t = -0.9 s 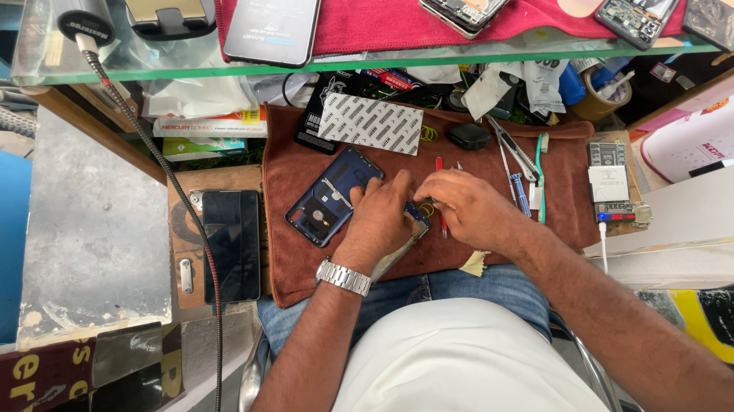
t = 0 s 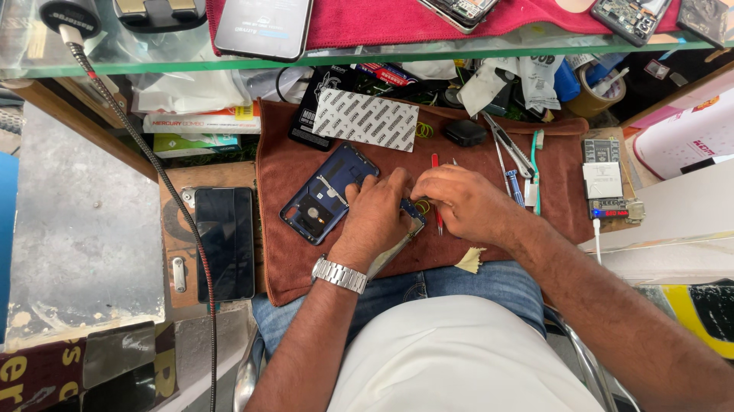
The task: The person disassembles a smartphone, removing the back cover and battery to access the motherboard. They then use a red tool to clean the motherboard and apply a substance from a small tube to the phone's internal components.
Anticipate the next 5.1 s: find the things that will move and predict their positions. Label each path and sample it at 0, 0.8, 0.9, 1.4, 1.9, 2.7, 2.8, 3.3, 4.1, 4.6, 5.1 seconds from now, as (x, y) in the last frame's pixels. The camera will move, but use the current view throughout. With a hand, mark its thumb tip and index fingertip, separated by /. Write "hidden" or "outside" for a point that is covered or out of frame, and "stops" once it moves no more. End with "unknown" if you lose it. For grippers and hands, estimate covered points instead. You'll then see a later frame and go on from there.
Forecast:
small grey and black precision screwdriver: hidden hidden hidden (440, 189) (447, 186) (430, 196) (429, 196) hidden hidden (413, 194) (449, 185)
left hand: (399, 217)/(408, 189) (400, 219)/(407, 189) (400, 218)/(407, 190) (411, 211)/(413, 194) (410, 203)/(407, 198) (407, 204)/(404, 200) (406, 206)/(406, 199) (403, 216)/(407, 198) (305, 177)/(302, 170) (311, 188)/(320, 177) (319, 192)/(324, 176)
right hand: (440, 202)/(417, 197) (424, 206)/(414, 195) (429, 204)/(416, 193) (434, 197)/(434, 186) (445, 193)/(447, 181) (434, 204)/(428, 196) (436, 205)/(426, 196) (435, 204)/(420, 198) (417, 187)/(412, 170) (414, 190)/(406, 171) (407, 193)/(405, 178)

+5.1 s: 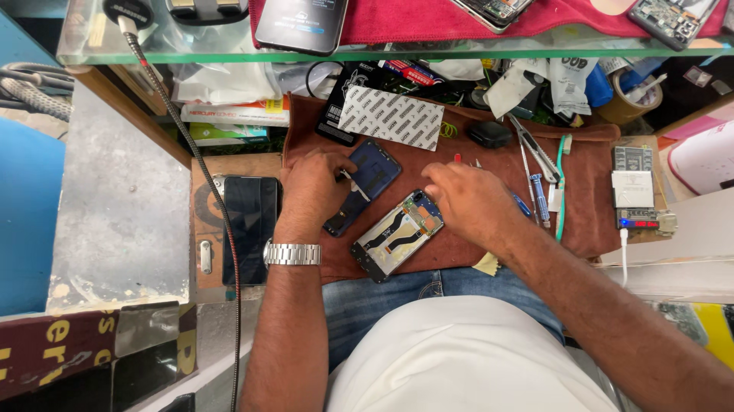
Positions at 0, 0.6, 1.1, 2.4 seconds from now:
small grey and black precision screwdriver: (474, 185) (509, 179) (508, 177) (516, 179)
thin white flex strip: (356, 185) hidden hidden (461, 179)
left hand: (345, 186)/(351, 170) (360, 192)/(363, 185) (340, 192)/(343, 185) (427, 218)/(418, 195)
right hand: (432, 190)/(431, 176) (507, 185)/(516, 182) (495, 190)/(505, 180) (464, 195)/(470, 197)

